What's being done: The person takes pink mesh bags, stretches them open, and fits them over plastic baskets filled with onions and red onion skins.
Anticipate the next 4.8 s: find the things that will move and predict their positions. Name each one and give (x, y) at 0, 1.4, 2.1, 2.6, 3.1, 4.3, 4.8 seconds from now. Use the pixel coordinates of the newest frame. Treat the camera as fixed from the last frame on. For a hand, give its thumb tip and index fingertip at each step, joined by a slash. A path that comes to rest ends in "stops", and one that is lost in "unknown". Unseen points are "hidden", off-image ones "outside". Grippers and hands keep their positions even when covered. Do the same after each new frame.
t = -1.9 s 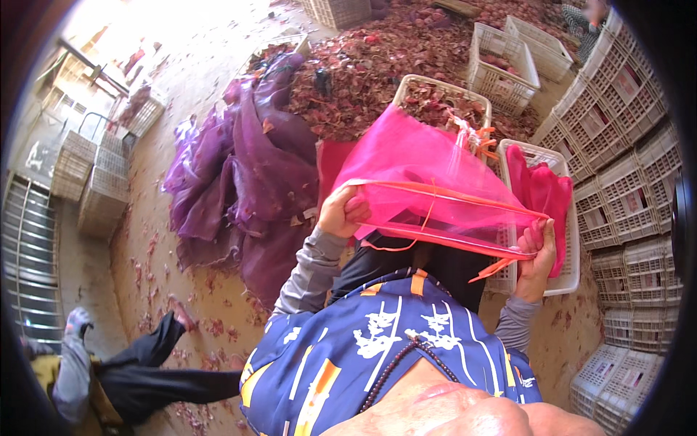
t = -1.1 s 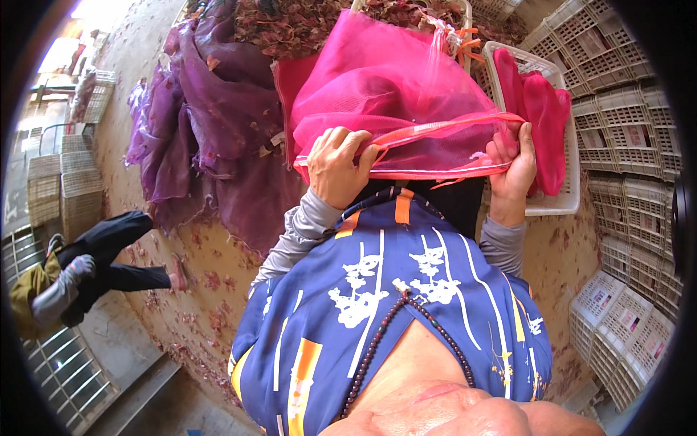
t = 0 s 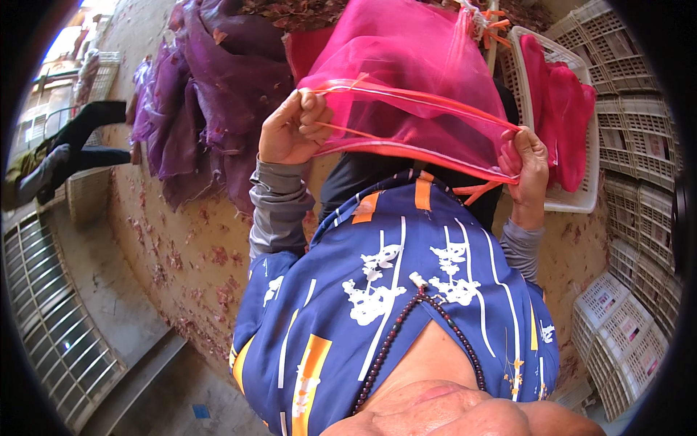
pink mesh bag: (408, 93) (411, 86) (402, 71) (422, 87) (416, 76) (404, 73) (411, 82)
left hand: (293, 90)/(302, 109) (339, 141)/(326, 127) (241, 113)/(239, 104) (286, 135)/(306, 142) (294, 100)/(284, 74) (287, 102)/(280, 99) (308, 107)/(314, 103)
right hand: (526, 130)/(513, 135) (522, 124)/(519, 122) (506, 126)/(508, 124) (559, 127)/(550, 126) (511, 141)/(510, 124) (552, 141)/(541, 132) (538, 114)/(538, 115)

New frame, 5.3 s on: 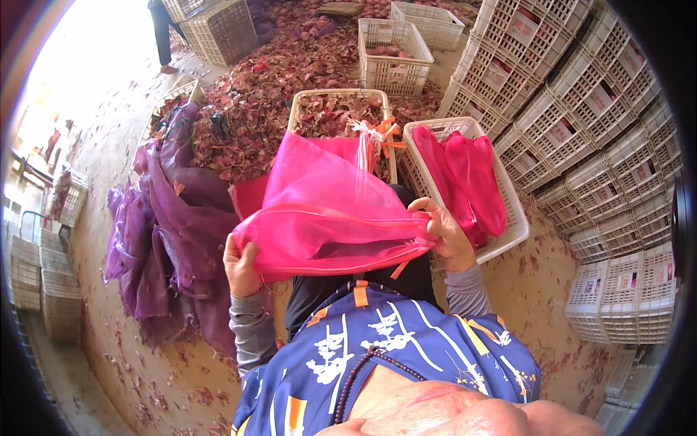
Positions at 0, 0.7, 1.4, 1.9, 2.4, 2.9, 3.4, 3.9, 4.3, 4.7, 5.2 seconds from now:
pink mesh bag: (329, 213) (330, 215) (331, 208) (329, 214) (339, 213) (327, 204) (336, 221) (330, 213) (344, 222) (330, 224) (344, 239)
left hand: (248, 244)/(248, 238) (289, 272)/(290, 278) (239, 247)/(239, 240) (227, 257)/(237, 248) (280, 267)/(285, 270) (238, 248)/(234, 242) (237, 266)/(247, 270) (237, 248)/(236, 236) (298, 286)/(309, 279) (224, 254)/(232, 241) (244, 275)/(267, 270)
right hand: (424, 224)/(411, 211) (446, 194)/(446, 189) (419, 210)/(421, 203) (426, 214)/(419, 206) (442, 177)/(438, 173) (410, 211)/(411, 199) (435, 210)/(424, 204) (415, 212)/(414, 205) (452, 178)/(444, 173) (411, 229)/(407, 229) (437, 210)/(431, 218)

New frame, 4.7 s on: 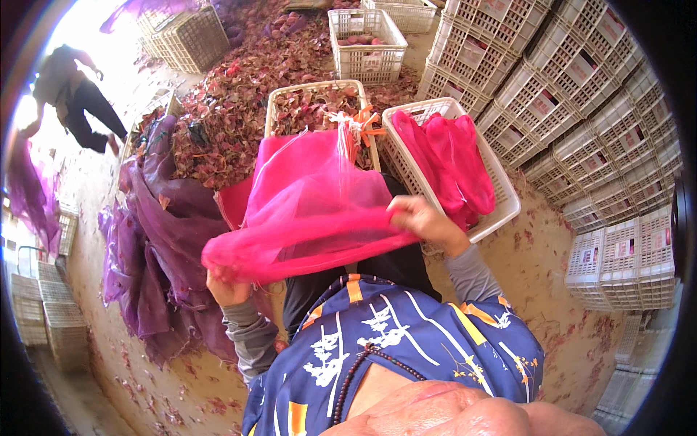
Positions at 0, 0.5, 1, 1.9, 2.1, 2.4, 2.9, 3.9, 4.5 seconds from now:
pink mesh bag: (316, 220) (331, 234) (340, 218) (323, 213) (339, 221) (331, 228) (333, 223) (330, 231) (331, 226)
left hand: (215, 261)/(222, 248) (237, 280)/(259, 273) (306, 293)/(311, 282) (230, 253)/(232, 248) (286, 270)/(287, 278) (243, 270)/(247, 261) (266, 269)/(269, 264) (236, 281)/(252, 277) (264, 270)/(266, 259)
right hand: (398, 217)/(394, 217) (423, 195)/(418, 204) (448, 159)/(444, 151) (406, 200)/(401, 192) (440, 178)/(437, 173) (428, 202)/(420, 194) (425, 180)/(423, 172) (434, 196)/(422, 191) (423, 186)/(421, 176)

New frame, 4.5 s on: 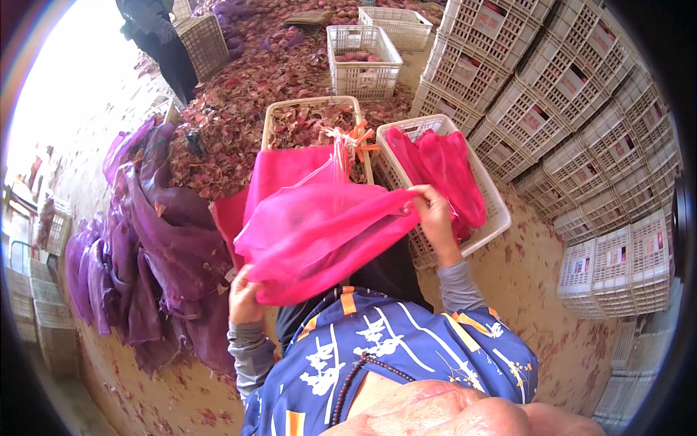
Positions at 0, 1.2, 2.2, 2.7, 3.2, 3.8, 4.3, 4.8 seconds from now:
left hand: (258, 280)/(260, 270) (277, 281)/(283, 285) (287, 285)/(291, 270) (203, 276)/(216, 275) (224, 265)/(218, 255) (247, 276)/(266, 274) (200, 271)/(216, 264) (265, 277)/(268, 265)
right hand: (414, 199)/(412, 189) (436, 185)/(423, 184) (426, 178)/(421, 172) (400, 223)/(397, 217) (402, 224)/(400, 218) (434, 181)/(419, 181) (393, 255)/(388, 246) (416, 176)/(413, 171)

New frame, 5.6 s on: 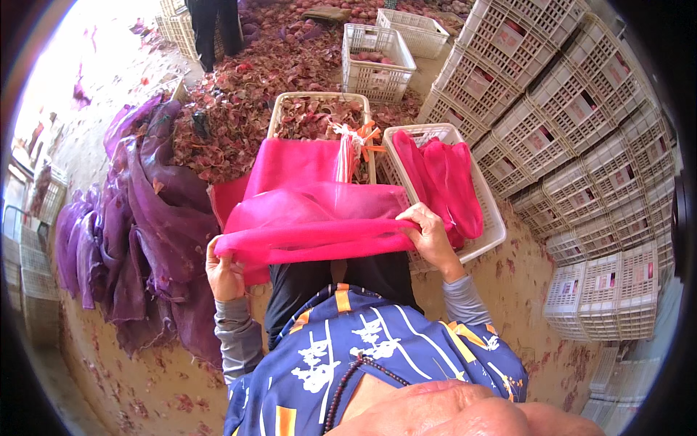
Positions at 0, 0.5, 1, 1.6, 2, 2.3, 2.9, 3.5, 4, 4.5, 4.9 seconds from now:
pink mesh bag: (318, 226) (318, 243) (340, 243) (350, 227) (325, 240) (354, 245) (340, 248) (304, 262) (413, 184) (455, 186) (455, 186)
left hand: (227, 247)/(225, 239) (201, 259)/(219, 255) (239, 264)/(257, 259) (279, 262)/(283, 262) (229, 253)/(234, 238) (285, 295)/(290, 295) (235, 268)/(265, 261) (196, 230)/(207, 214) (316, 205)/(317, 198) (281, 176)/(282, 169) (312, 206)/(309, 199)
right hand: (405, 226)/(402, 218) (406, 266)/(390, 253) (436, 211)/(431, 212) (442, 189)/(440, 179) (410, 247)/(407, 225) (443, 199)/(443, 185) (431, 210)/(422, 212) (379, 297)/(366, 279) (441, 226)/(440, 217) (389, 185)/(388, 173) (331, 208)/(340, 190)

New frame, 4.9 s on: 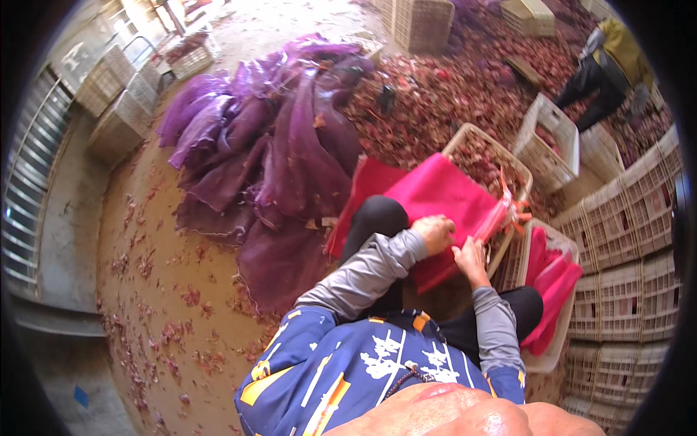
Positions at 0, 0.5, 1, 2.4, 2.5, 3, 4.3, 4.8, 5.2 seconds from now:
pink mesh bag: (441, 213) (438, 207) (450, 212) (491, 223) (499, 212) (462, 252) (461, 249) stops
left hand: (450, 239)/(449, 231) (450, 252)/(444, 222) (453, 232)/(457, 217) (444, 144)/(453, 131) (470, 140)/(478, 119) (374, 238)/(384, 232) (410, 260)/(419, 255) stops
right hand: (455, 248)/(469, 239) (458, 226)/(459, 221) (466, 225)/(466, 211) (522, 274)/(525, 274) (502, 275)/(505, 276) (509, 312)/(508, 311) (474, 295)/(479, 290) (474, 295)/(479, 289) unknown

